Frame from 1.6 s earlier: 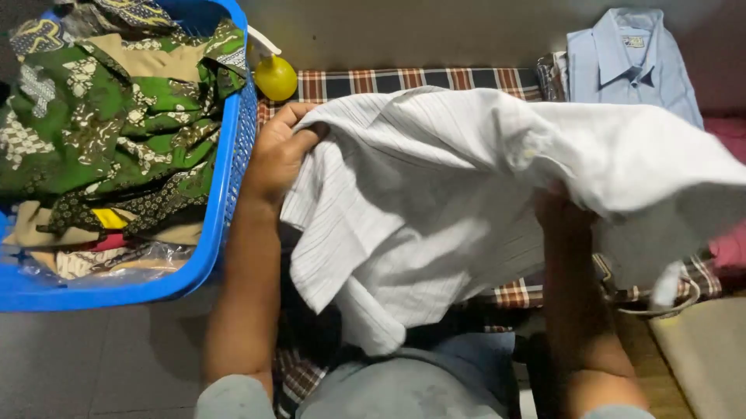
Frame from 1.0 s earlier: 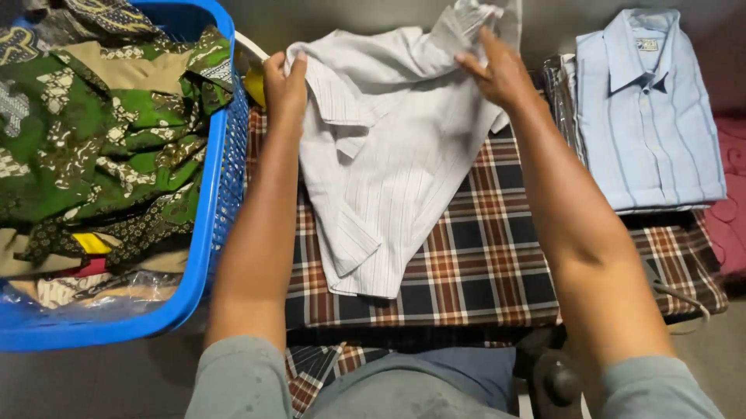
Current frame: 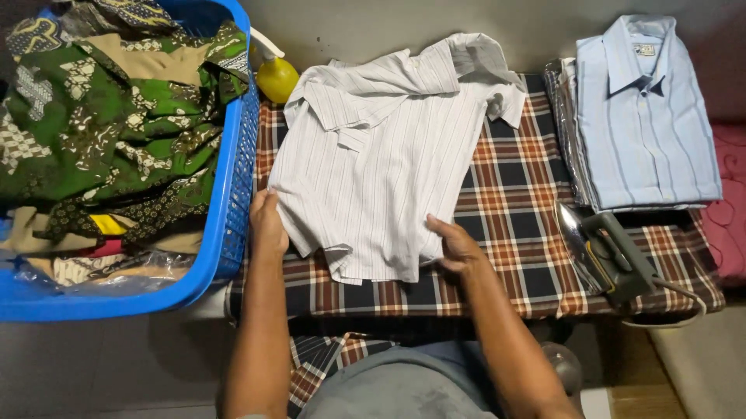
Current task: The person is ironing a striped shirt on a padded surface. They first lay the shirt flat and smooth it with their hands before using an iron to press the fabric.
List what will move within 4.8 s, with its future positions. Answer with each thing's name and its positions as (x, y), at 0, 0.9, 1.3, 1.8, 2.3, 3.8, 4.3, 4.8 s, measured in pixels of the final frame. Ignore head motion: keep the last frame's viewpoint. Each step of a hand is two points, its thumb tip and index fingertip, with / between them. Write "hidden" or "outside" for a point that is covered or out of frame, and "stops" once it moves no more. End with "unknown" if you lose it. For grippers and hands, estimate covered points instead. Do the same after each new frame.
white striped shirt: (385, 157) (416, 189) (414, 185) (408, 188) (406, 179) (412, 188) (407, 186) (408, 180)
left hand: (274, 190)/(279, 187) (350, 193)/(352, 160) (327, 84)/(315, 72) (309, 118)/(293, 112) (288, 98)/(282, 104) (393, 306)/(392, 288) (396, 240)/(393, 240) (380, 287)/(377, 278)
right hand: (437, 211)/(424, 211) (509, 187)/(515, 182) (500, 181)/(512, 173) (495, 119)/(503, 129) (520, 85)/(519, 89) (431, 312)/(432, 304) (430, 294)/(428, 283) (434, 280)/(436, 265)

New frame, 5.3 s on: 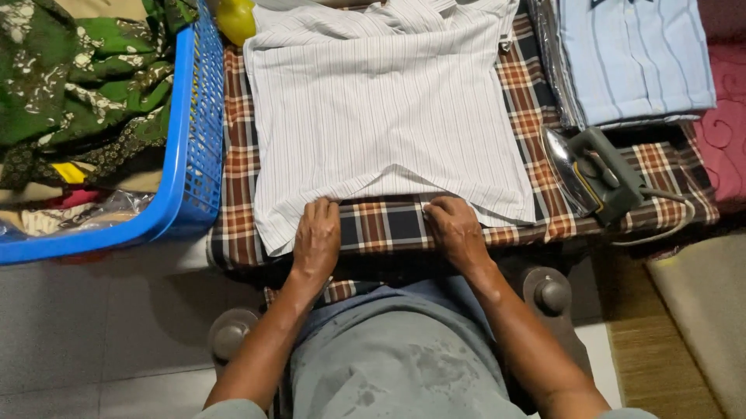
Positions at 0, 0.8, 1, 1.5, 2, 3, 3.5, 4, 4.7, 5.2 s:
left hand: (330, 216)/(333, 220) (383, 241)/(376, 241) (347, 219)/(338, 194) (338, 185)/(332, 168) (355, 229)/(354, 233) (389, 135)/(386, 135) (385, 243)/(380, 237) (401, 245)/(392, 248) (407, 251)/(403, 256) (397, 239)/(400, 235)
right hand: (426, 214)/(425, 210) (402, 240)/(403, 236) (417, 220)/(418, 209) (440, 175)/(441, 166) (413, 236)/(411, 229) (416, 227)/(417, 227) (420, 223)/(417, 222) (428, 223)/(426, 222) (415, 238)/(416, 236) (412, 248)/(413, 242)

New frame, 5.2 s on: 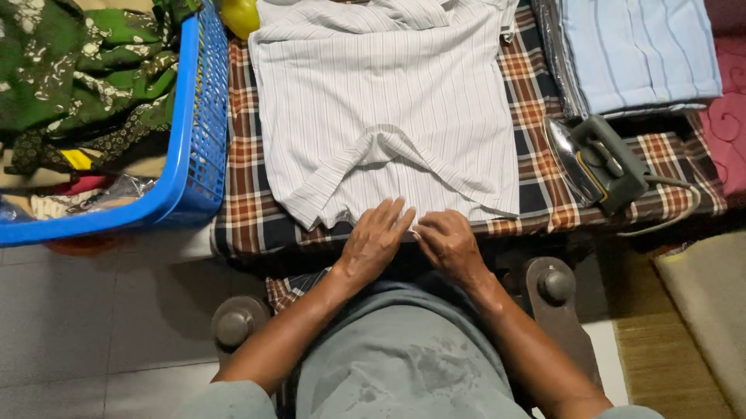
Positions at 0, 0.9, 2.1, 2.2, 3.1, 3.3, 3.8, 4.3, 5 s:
white striped shirt: (384, 105) (387, 108) (390, 123) (389, 121) (392, 120) (393, 122) (392, 116) (388, 102) (385, 110)
left hand: (400, 227)/(403, 222) (281, 209)/(290, 200) (271, 240)/(254, 225) (271, 241)/(254, 225) (267, 79)/(247, 72) (268, 40)/(240, 41) (266, 31)/(258, 33) (348, 95)/(330, 80) (337, 136)/(318, 118)
right hand: (415, 235)/(415, 230) (522, 195)/(519, 192) (543, 213)/(542, 223) (544, 215)/(542, 224) (510, 67)/(520, 63) (495, 37)/(511, 44) (500, 13)/(504, 23) (443, 77)/(456, 63) (502, 129)/(522, 103)

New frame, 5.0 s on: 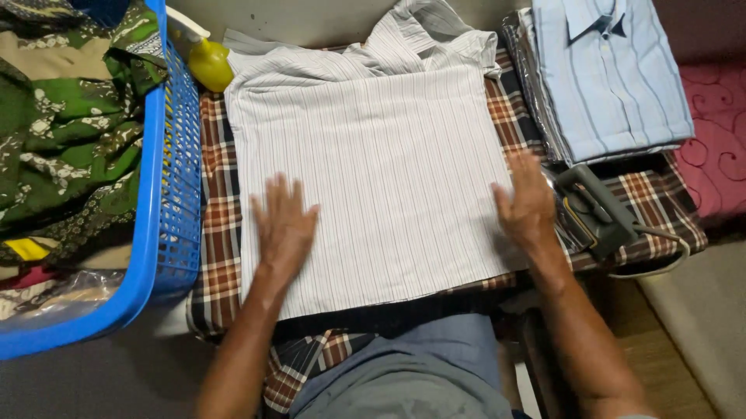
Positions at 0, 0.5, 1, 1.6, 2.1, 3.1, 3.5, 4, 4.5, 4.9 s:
dark grey clothes iron: (592, 212) (576, 201) (480, 213) (442, 167) (430, 146) (469, 139) (467, 147) (427, 141) (431, 139) (462, 136)
left hand: (319, 203)/(298, 182) (469, 308)/(476, 269) (362, 230)/(342, 203) (309, 214)/(290, 190) (280, 213)/(259, 195) (282, 215)/(260, 195) unknown
right hand: (490, 186)/(509, 158) (566, 180)/(597, 182) (478, 192)/(482, 168) (423, 135)/(434, 121) (413, 114)/(421, 101) (460, 104)/(473, 101) (454, 113)/(465, 100) (408, 114)/(410, 99) (413, 106)/(419, 94) (451, 101)/(463, 96)

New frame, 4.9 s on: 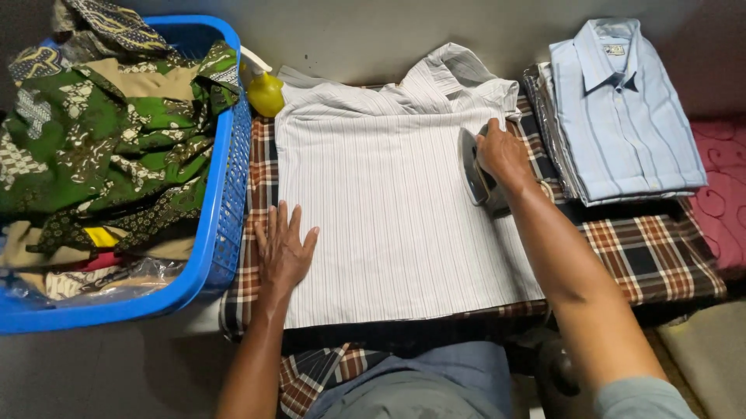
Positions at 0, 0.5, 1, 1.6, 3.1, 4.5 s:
dark grey clothes iron: (484, 170) (471, 180) (419, 173) (388, 170) (363, 192) (322, 177)
left hand: (318, 228)/(298, 210) (318, 228)/(298, 210) (316, 228)/(297, 209) (315, 228)/(296, 209) (285, 147)/(270, 131) (283, 306)/(275, 306)
right hand: (475, 139)/(486, 135) (457, 154)/(461, 140) (403, 146)/(406, 133) (369, 145)/(370, 131) (343, 172)/(347, 160) (297, 156)/(302, 145)

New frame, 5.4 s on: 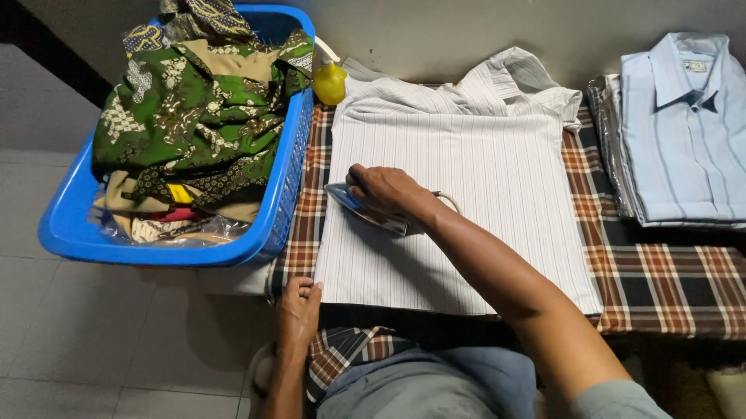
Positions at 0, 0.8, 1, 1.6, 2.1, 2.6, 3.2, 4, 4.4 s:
dark grey clothes iron: (373, 206) (366, 246) (367, 254) (381, 294) (415, 284) (444, 252) (450, 183) (459, 176) (483, 172)
left hand: (318, 285)/(312, 283) (315, 286)/(310, 285) (309, 284)/(308, 284) (305, 266)/(313, 255) (343, 248)/(343, 230) (373, 258)/(352, 232) (462, 273)/(446, 244) (466, 286)/(455, 249) (465, 287)/(455, 249)
right hand: (352, 188)/(359, 182) (351, 242)/(348, 229) (349, 251)/(348, 239) (365, 296)/(355, 279) (400, 280)/(396, 267) (431, 235)/(431, 220) (436, 154)/(445, 146) (449, 146)/(456, 137) (472, 141)/(481, 133)

